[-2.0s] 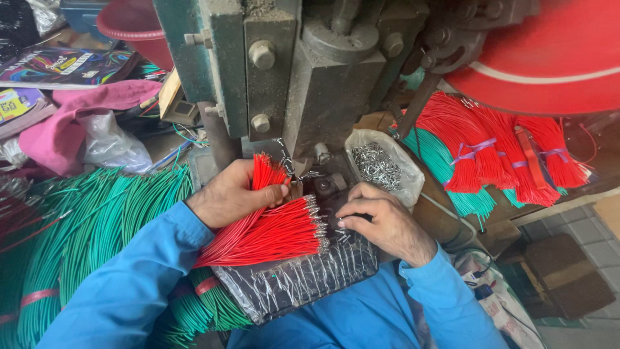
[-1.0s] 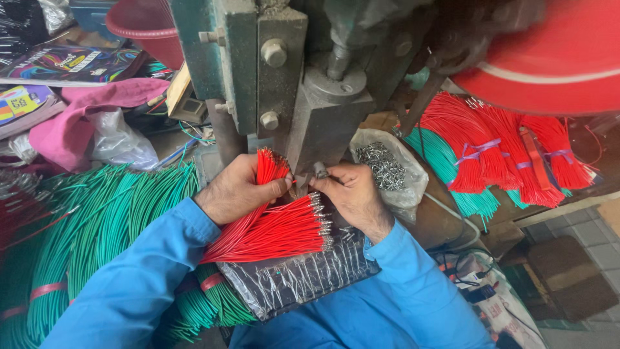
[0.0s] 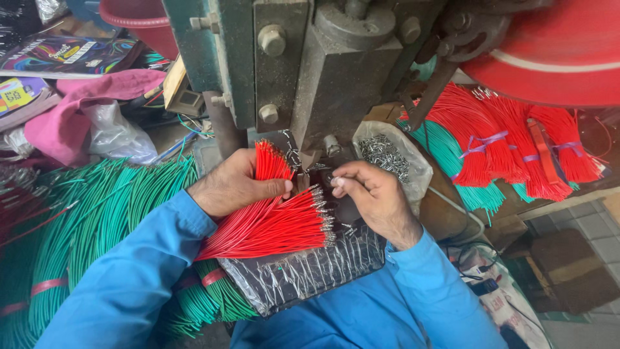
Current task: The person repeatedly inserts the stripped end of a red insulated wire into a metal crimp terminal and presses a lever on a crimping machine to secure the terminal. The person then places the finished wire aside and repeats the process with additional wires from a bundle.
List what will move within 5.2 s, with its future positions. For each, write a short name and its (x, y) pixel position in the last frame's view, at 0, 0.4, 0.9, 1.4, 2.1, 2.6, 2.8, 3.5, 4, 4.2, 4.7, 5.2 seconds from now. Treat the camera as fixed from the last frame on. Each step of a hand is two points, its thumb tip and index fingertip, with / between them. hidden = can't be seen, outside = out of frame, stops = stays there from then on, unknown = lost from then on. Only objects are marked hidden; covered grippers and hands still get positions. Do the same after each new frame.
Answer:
right hand: (340, 181)/(333, 173) (316, 174)/(311, 168) (314, 176)/(312, 173) (348, 224)/(345, 216) (322, 174)/(319, 169) (315, 174)/(312, 170) (316, 173)/(313, 169) (317, 183)/(311, 173) (353, 226)/(352, 218) (358, 205)/(351, 194) (319, 173)/(316, 168) (315, 175)/(311, 173)

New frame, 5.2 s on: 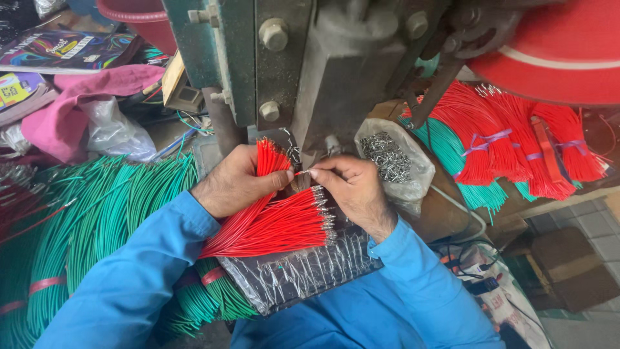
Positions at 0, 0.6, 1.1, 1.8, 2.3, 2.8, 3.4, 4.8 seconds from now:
pinch of small metal terminals: hidden hidden hidden hidden (384, 170) (390, 172) (350, 224) (349, 223)
left hand: (289, 177)/(291, 180) (293, 183)/(291, 183) (291, 177)/(289, 183) (291, 176)/(289, 179) (292, 185)/(295, 179) (285, 189)/(291, 174) (289, 187)/(290, 181) (293, 177)/(296, 179)
right hand: (316, 174)/(312, 171) (348, 215)/(349, 204) (320, 171)/(315, 166) (317, 179)/(312, 172) (388, 177)/(385, 165) (393, 166)/(388, 161) (357, 219)/(351, 215) (316, 175)/(313, 169)

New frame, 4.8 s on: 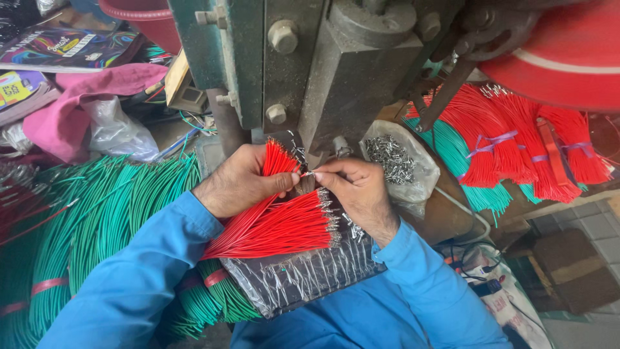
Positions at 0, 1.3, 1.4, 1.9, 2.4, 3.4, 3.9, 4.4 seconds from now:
right hand: (320, 176)/(317, 171) (344, 176)/(336, 170) (329, 176)/(327, 167) (320, 174)/(316, 171) (328, 185)/(322, 176) (349, 180)/(349, 174) (321, 175)/(316, 171) (321, 179)/(316, 173)

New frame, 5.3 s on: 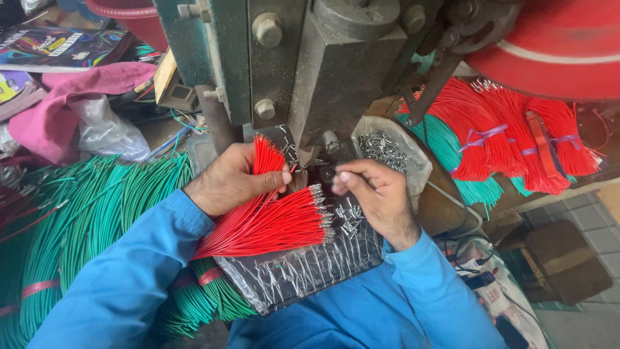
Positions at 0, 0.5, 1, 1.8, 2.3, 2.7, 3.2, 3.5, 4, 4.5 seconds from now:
right hand: (344, 176)/(339, 169) (316, 168)/(312, 164) (314, 169)/(312, 166) (312, 173)/(308, 167) (354, 204)/(350, 194) (343, 175)/(337, 169) (313, 170)/(307, 165) (311, 170)/(310, 173) (342, 193)/(335, 186) (350, 182)/(344, 176)

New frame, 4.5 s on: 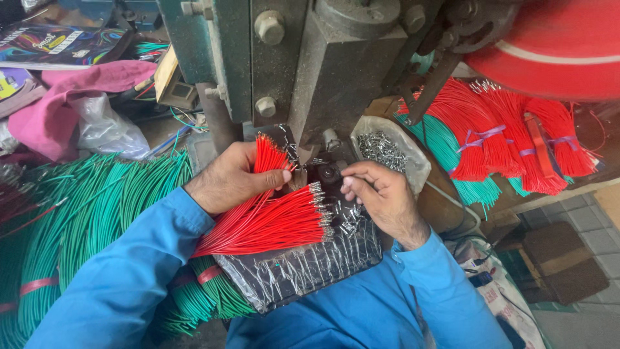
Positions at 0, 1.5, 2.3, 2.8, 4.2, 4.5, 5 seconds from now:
right hand: (349, 181)/(344, 175) (344, 195)/(340, 188) (313, 169)/(310, 167) (341, 208)/(341, 198) (314, 176)/(308, 167) (355, 210)/(349, 197) (346, 187)/(347, 178)

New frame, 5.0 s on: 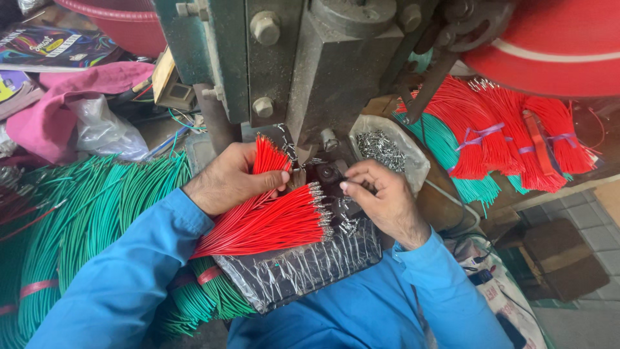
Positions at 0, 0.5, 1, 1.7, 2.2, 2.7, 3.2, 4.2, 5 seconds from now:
right hand: (345, 187)/(346, 177) (315, 167)/(310, 163) (310, 172)/(306, 165) (360, 199)/(358, 194) (357, 193)/(353, 188) (321, 171)/(317, 161) (311, 170)/(308, 168) (348, 182)/(343, 171) (313, 170)/(309, 167)

